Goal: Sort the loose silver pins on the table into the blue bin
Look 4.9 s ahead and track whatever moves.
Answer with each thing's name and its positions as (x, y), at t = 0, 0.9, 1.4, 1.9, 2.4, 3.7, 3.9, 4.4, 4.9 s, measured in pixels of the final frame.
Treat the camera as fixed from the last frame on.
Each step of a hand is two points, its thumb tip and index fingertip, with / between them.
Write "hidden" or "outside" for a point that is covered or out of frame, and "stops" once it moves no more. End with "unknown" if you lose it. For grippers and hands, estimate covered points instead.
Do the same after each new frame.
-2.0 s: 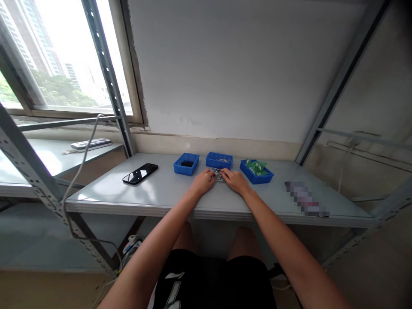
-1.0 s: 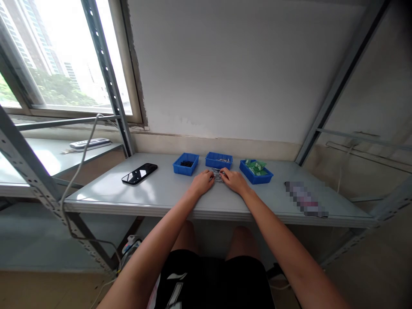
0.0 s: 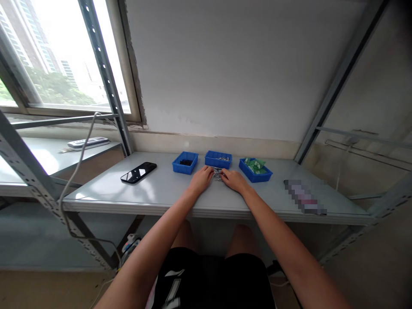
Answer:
left hand: (214, 173)/(215, 174) (214, 177)/(214, 178) (218, 175)/(219, 174) (216, 175)/(217, 175) (216, 173)/(217, 172) (208, 177)/(211, 175) (208, 179)/(210, 178) (214, 180)/(214, 181) (210, 178)/(212, 178)
right hand: (221, 176)/(221, 175) (221, 174)/(220, 172) (220, 176)/(218, 173) (220, 174)/(218, 170) (220, 173)/(219, 171) (224, 164)/(222, 159) (225, 165)/(222, 163) (222, 167)/(219, 170) (219, 170)/(216, 172)

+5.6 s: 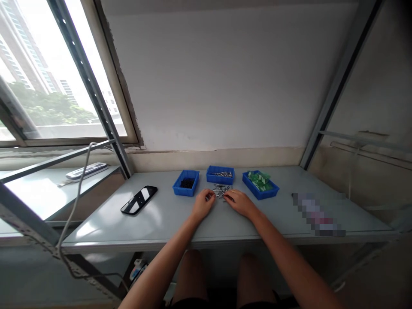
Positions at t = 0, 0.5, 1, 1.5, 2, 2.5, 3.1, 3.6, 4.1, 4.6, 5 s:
left hand: (214, 196)/(215, 196) (218, 197)/(218, 196) (215, 194)/(215, 194) (219, 198)/(217, 199) stops
right hand: (225, 196)/(223, 197) (224, 197)/(221, 198) (219, 197)/(216, 197) (222, 197)/(220, 193) (221, 202)/(219, 204) (223, 199)/(221, 197) (222, 202)/(220, 204) (222, 200)/(220, 198) (221, 202)/(220, 206) (222, 199)/(220, 195) (223, 199)/(221, 200)

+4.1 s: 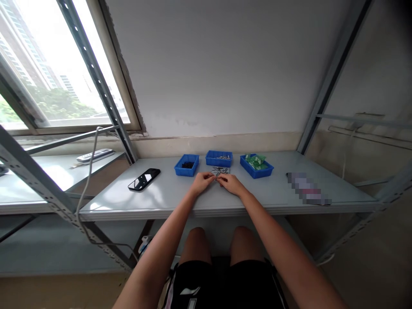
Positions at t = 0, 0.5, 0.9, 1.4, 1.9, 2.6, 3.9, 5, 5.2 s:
silver pin: (216, 177) (216, 176) (216, 175) (216, 175) (215, 175) (217, 175) (216, 177) (215, 170) (214, 163)
left hand: (217, 177)/(217, 179) (216, 177)/(216, 178) (216, 176)/(216, 178) (216, 175)/(215, 175) (216, 176)/(214, 178) (216, 177)/(216, 176) (216, 178)/(215, 177) (215, 173)/(215, 173) (215, 165)/(214, 165)
right hand: (218, 179)/(217, 183) (219, 177)/(217, 174) (219, 177)/(217, 178) (218, 177)/(216, 178) (218, 177)/(217, 177) (220, 176)/(219, 179) (219, 176)/(218, 180) (217, 172)/(214, 170) (217, 165)/(214, 165)

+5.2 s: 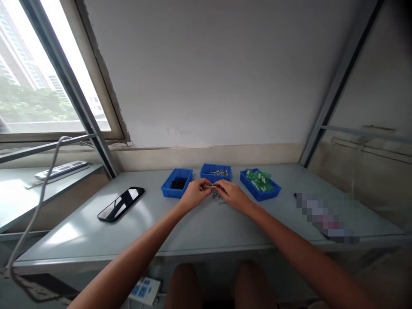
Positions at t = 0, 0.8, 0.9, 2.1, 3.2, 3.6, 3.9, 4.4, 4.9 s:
left hand: (213, 189)/(212, 188) (210, 184)/(211, 185) (210, 185)/(212, 185) (210, 196)/(215, 190) (205, 191)/(205, 196) (207, 188)/(209, 192) (208, 187)/(210, 191) (209, 189)/(211, 192) (207, 183)/(208, 186)
right hand: (216, 189)/(212, 187) (212, 187)/(211, 191) (211, 189)/(212, 194) (222, 180)/(219, 168) (217, 189)/(214, 189) (215, 188)/(212, 188) (216, 186)/(213, 187) (217, 184)/(213, 184) (217, 184)/(214, 184)

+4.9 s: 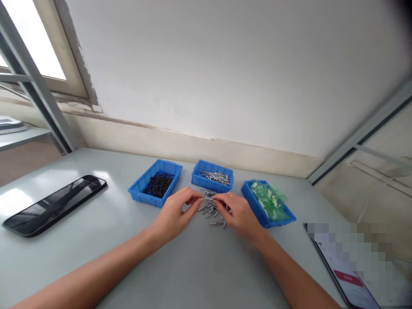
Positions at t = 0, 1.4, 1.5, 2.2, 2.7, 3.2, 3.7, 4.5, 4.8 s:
silver pin: (207, 198) (210, 205) (210, 205) (210, 208) (212, 206) (212, 199) (210, 199) (212, 203) (211, 207)
left hand: (201, 200)/(203, 203) (208, 208)/(208, 209) (208, 207)/(208, 207) (209, 210)/(209, 210) (209, 209)/(212, 210) (206, 201)/(207, 202) (204, 200)/(204, 201) (206, 209)/(206, 213) (207, 210)/(208, 214)
right hand: (216, 204)/(211, 201) (215, 209)/(210, 206) (216, 207)/(211, 205) (210, 214)/(210, 217) (216, 210)/(209, 203) (221, 204)/(217, 201) (216, 209)/(213, 208) (218, 206)/(214, 204) (217, 206)/(216, 212)

